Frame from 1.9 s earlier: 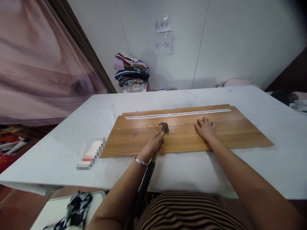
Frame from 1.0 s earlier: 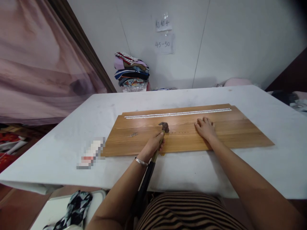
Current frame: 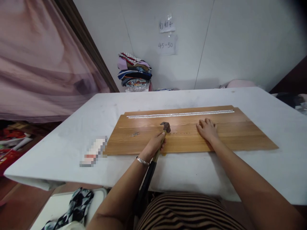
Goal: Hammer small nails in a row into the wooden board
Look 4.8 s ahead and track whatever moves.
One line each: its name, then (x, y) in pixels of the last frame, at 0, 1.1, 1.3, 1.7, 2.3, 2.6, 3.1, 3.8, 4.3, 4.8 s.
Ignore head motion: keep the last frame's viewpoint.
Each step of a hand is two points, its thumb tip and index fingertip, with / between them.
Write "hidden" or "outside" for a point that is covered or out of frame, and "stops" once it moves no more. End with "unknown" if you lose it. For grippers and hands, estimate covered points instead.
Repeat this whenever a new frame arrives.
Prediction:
claw hammer with black grip: (155, 158) (158, 147) (172, 141) (195, 152) (188, 158) stops
left hand: (167, 132)/(166, 137) (162, 120)/(163, 124) (167, 114)/(167, 117) (173, 126)/(174, 128) (155, 132)/(157, 132) stops
right hand: (198, 124)/(199, 123) (198, 123)/(196, 121) (180, 133)/(176, 129) (181, 135)/(184, 136) (173, 144)/(178, 144) (173, 146)/(178, 145) stops

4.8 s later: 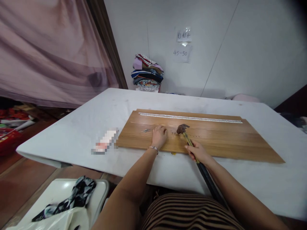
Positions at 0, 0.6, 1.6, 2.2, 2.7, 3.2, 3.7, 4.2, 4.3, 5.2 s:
left hand: (165, 131)/(167, 132) (165, 131)/(167, 132) (165, 131)/(166, 133) (165, 131)/(167, 132) (141, 128)/(143, 127) (144, 129)/(145, 130) stops

